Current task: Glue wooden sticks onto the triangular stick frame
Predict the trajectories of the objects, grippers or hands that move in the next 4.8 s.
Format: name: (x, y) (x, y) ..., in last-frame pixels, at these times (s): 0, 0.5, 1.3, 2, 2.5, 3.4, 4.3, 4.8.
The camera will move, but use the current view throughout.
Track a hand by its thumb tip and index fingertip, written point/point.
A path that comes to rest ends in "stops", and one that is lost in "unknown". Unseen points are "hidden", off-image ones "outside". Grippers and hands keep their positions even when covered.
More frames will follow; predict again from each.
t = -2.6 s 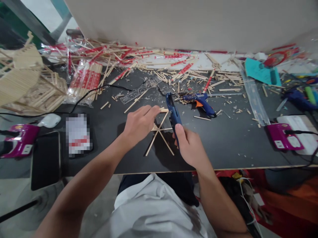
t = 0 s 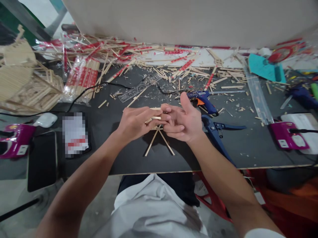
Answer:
short wooden stick: (161, 115) (164, 113) (167, 109) hidden hidden (161, 113) (165, 112) (164, 111)
small wooden stick offcut: (156, 118) (158, 121) (162, 126) (155, 116) (155, 119) (161, 130) (161, 130) (163, 128)
left hand: (161, 119)/(160, 115) (162, 120)/(153, 127) (163, 117)/(163, 118) (166, 120)/(168, 117) (165, 119)/(167, 116) (164, 123)/(159, 121) (162, 120)/(162, 121) (162, 118)/(159, 117)
right hand: (181, 88)/(171, 111) (172, 93)/(163, 114) (187, 89)/(174, 103) (180, 94)/(162, 108) (181, 93)/(163, 110) (180, 89)/(159, 113) (178, 89)/(163, 112) (189, 85)/(161, 110)

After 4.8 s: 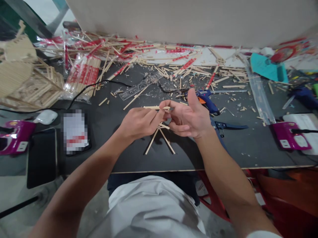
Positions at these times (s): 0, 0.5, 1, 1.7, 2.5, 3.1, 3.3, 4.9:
short wooden stick: (165, 108) (167, 108) (157, 110) stops
left hand: (163, 115)/(160, 115) (160, 112)/(156, 116) (149, 110)/(149, 113) (144, 105)/(146, 105) (147, 108)/(147, 107) (149, 109)/(148, 109) stops
right hand: (191, 82)/(162, 108) (175, 91)/(163, 108) (156, 112)/(159, 114) (164, 109)/(165, 111) (164, 110)/(163, 109) (170, 105)/(169, 104) (169, 109)/(167, 106) (171, 106)/(167, 107)

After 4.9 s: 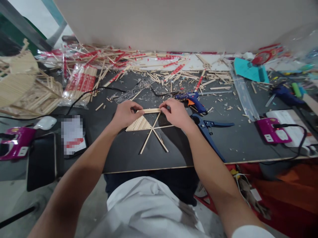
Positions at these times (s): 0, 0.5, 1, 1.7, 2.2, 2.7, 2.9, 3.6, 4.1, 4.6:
blue hot glue gun with orange trigger: (192, 101) (192, 101) (192, 101) (191, 99) (195, 91) (191, 90) (192, 88) (163, 104) stops
short wooden stick: (151, 111) (150, 112) (154, 112) (155, 111) (132, 91) (134, 93) (134, 93) (135, 93) stops
left hand: (144, 112)/(142, 111) (138, 107)/(141, 107) (145, 109)/(146, 109) (150, 113)/(149, 114) (132, 93)/(131, 96) (135, 95)/(132, 99) (135, 94)/(132, 99) (135, 95)/(133, 99) stops
right hand: (163, 109)/(160, 109) (162, 149)/(152, 146) (169, 131)/(163, 131) (182, 104)/(196, 100) (188, 99)/(199, 94) (186, 100)/(191, 99) (184, 98)/(189, 96) (165, 112)/(169, 111) stops

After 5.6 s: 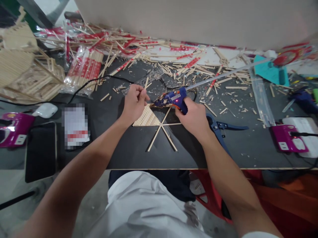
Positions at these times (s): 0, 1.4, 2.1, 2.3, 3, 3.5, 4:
blue hot glue gun with orange trigger: (174, 99) (197, 95) (198, 95) (199, 95) (205, 96) stops
short wooden stick: (146, 86) (147, 86) (147, 86) (147, 86) (165, 102) (158, 105) (157, 105)
left hand: (146, 89)/(143, 93) (148, 89)/(143, 92) (148, 89)/(143, 92) (148, 89)/(143, 92) (159, 104)/(158, 103) (147, 98)/(148, 99) (147, 101)/(148, 102)
right hand: (178, 109)/(180, 108) (196, 106)/(198, 100) (198, 106)/(198, 100) (199, 106)/(200, 101) (178, 102)/(178, 97) (169, 105)/(167, 107) (166, 106)/(165, 108)

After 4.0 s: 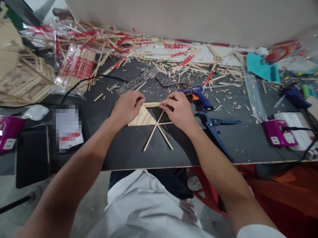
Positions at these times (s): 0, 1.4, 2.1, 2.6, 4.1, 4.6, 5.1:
short wooden stick: (152, 104) (158, 105) (157, 105) (154, 105) (155, 106) (160, 105) (159, 105)
small wooden stick offcut: hidden hidden hidden hidden (134, 93) (136, 101) (139, 109)
left hand: (142, 100)/(143, 101) (149, 106)/(146, 102) (145, 102)/(145, 101) (143, 103)/(142, 104) (138, 95)/(140, 92) (153, 108)/(154, 107) (151, 106)/(152, 103)
right hand: (161, 104)/(159, 106) (165, 105)/(164, 103) (171, 101)/(167, 101) (163, 105)/(164, 105) (169, 107)/(167, 105) (173, 103)/(172, 102) (180, 97)/(175, 98)

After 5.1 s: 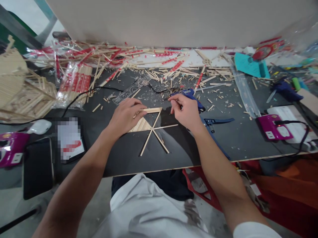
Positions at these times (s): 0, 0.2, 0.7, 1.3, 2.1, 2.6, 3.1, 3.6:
left hand: (146, 112)/(147, 109) (133, 104)/(134, 102) (125, 104)/(127, 105) (130, 103)/(131, 104) (138, 108)/(139, 108) (139, 109)/(141, 110) stops
right hand: (172, 102)/(168, 102) (170, 104)/(166, 105) (167, 107)/(164, 108) (182, 86)/(182, 89) (167, 80)/(173, 79) (174, 62)/(177, 66) (166, 71)/(162, 73) (152, 73)/(150, 71)

